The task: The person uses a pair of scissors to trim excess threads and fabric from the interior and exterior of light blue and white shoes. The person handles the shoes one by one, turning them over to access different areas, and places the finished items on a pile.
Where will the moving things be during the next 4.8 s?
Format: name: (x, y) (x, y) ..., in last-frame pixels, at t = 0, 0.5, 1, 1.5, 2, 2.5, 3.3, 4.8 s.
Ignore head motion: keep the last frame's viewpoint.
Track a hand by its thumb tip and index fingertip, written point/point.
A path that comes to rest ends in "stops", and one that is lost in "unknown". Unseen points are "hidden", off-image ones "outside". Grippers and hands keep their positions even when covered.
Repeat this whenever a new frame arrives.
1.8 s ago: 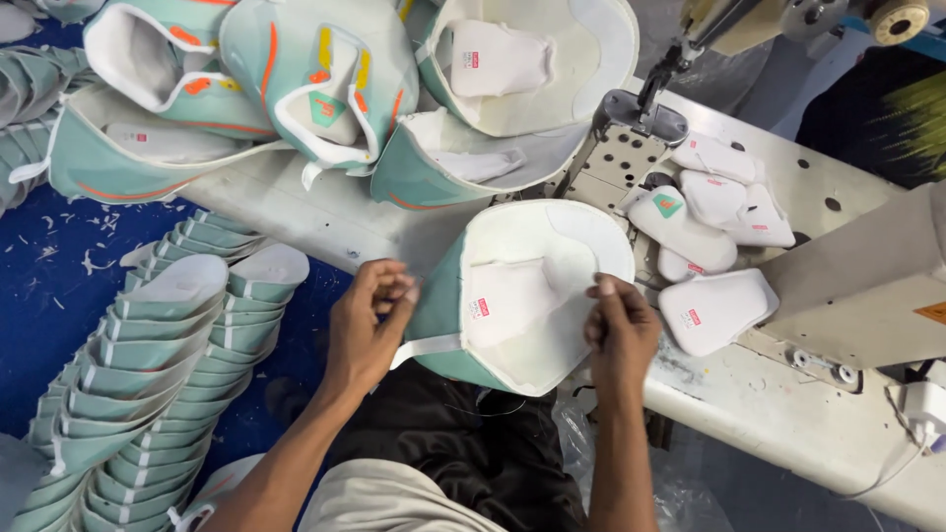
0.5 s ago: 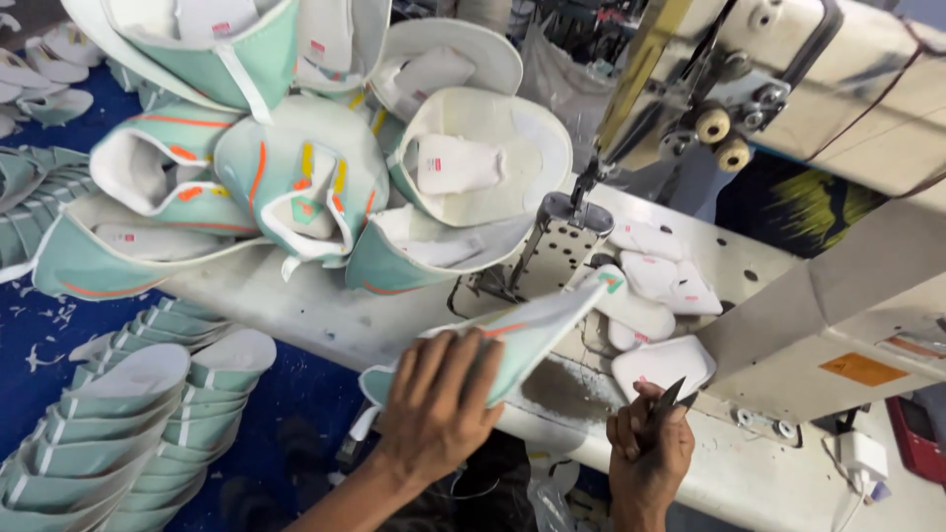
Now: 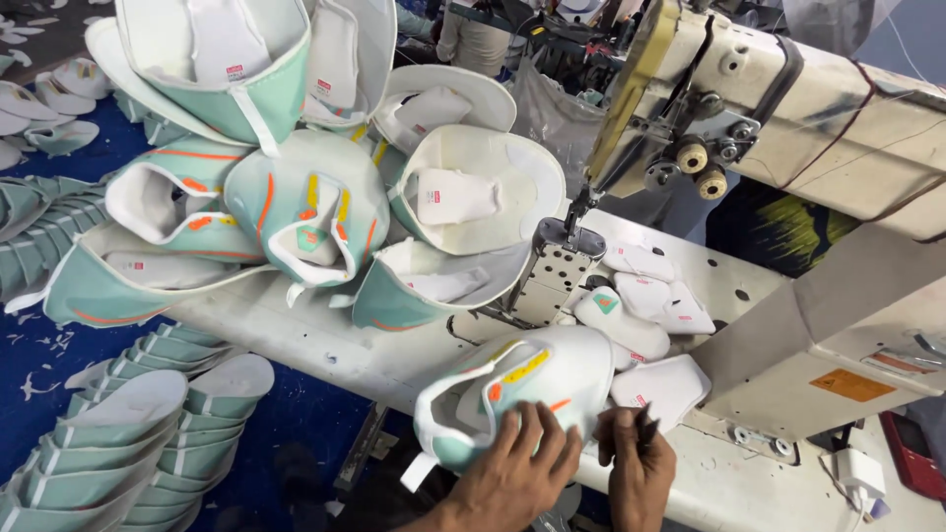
light blue and white shoe upper: (514, 396) (502, 405) (497, 396) (489, 394) stops
small black thread scissors: (643, 426) (609, 429) (594, 406) (587, 395) (539, 367) (536, 368) (538, 368) (517, 367)
left hand: (559, 464)/(567, 421) (538, 499)/(540, 468) (503, 382)/(466, 330) (505, 386)/(487, 334) (504, 379)/(505, 340) (503, 378)/(500, 344) (486, 349)/(483, 345) (473, 331)/(466, 327)
right hand: (624, 408)/(603, 420) (566, 420)/(585, 440) (552, 407)/(573, 416) (554, 392)/(576, 388) (527, 372)/(541, 361) (523, 368)/(535, 361) (521, 369)/(535, 358) (508, 367)/(519, 359)

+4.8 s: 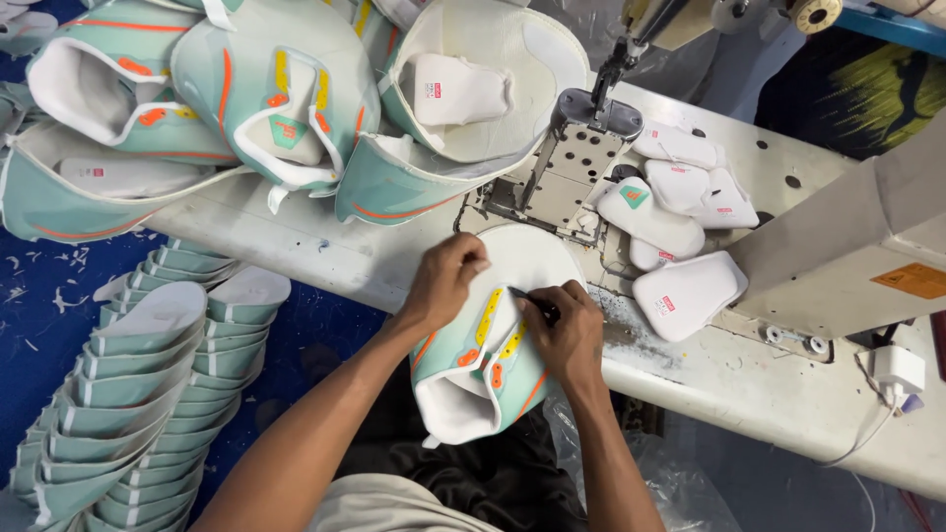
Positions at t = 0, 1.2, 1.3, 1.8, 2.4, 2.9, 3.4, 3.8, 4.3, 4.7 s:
light blue and white shoe upper: (495, 331) (491, 334) (490, 335) (492, 339) (551, 312) (519, 288) (522, 294) (528, 280) (536, 285) (564, 296)
small black thread scissors: (534, 303) (538, 305) (539, 305) (543, 307) (698, 331) (583, 283) (549, 279) (555, 287) (645, 290) (667, 322)
left hand: (483, 263)/(475, 258) (414, 251)/(412, 249) (363, 265)/(362, 261) (447, 343)/(440, 329) (564, 287)/(570, 261) (533, 235)/(535, 222) (519, 243)/(506, 247) (517, 245)/(514, 249) (494, 242)/(490, 252) (415, 245)/(428, 267)
right hand: (523, 303)/(536, 293) (526, 308)/(540, 297) (524, 308)/(540, 298) (531, 307)/(546, 297) (705, 334)/(700, 302) (560, 293)/(585, 264) (535, 291)/(561, 267) (541, 285)/(559, 273) (617, 276)/(622, 259) (653, 315)/(631, 312)

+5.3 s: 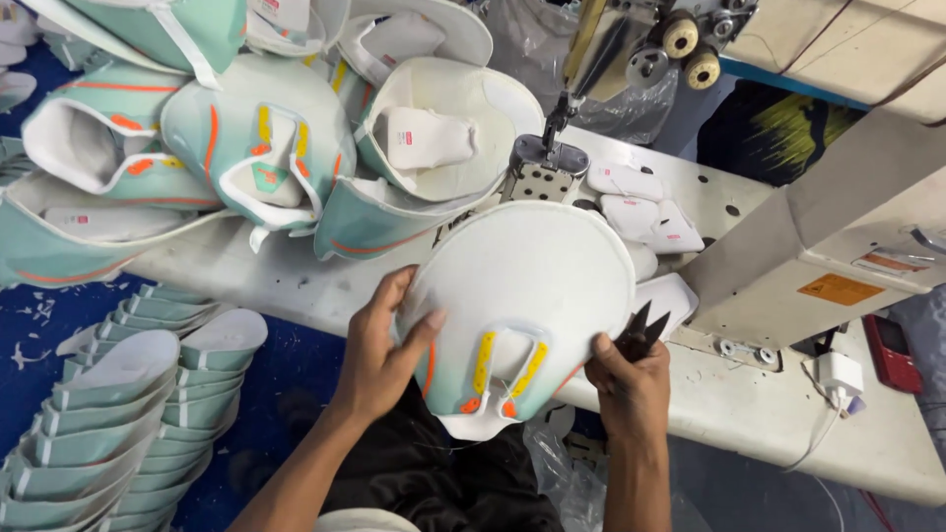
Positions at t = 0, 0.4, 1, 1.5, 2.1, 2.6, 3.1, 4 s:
light blue and white shoe upper: (517, 310) (500, 282) (539, 294) (561, 283) (574, 262) (568, 277) (583, 311) (568, 298)
small black thread scissors: (640, 334) (623, 342) (654, 348) (668, 345) (634, 370) (629, 384) (705, 424) (554, 368)
left hand: (429, 309)/(416, 272) (405, 243)/(414, 256) (545, 275)/(456, 176) (495, 310)/(493, 305) (554, 354)/(527, 303) (534, 357)/(524, 342) (523, 333)/(511, 339) (527, 345)/(517, 349)
right hand: (602, 334)/(609, 340) (594, 345)/(593, 355) (631, 349)/(622, 349) (654, 337)/(643, 344) (634, 354)/(613, 345) (624, 369)/(601, 364) (684, 393)/(688, 367) (543, 365)/(555, 350)

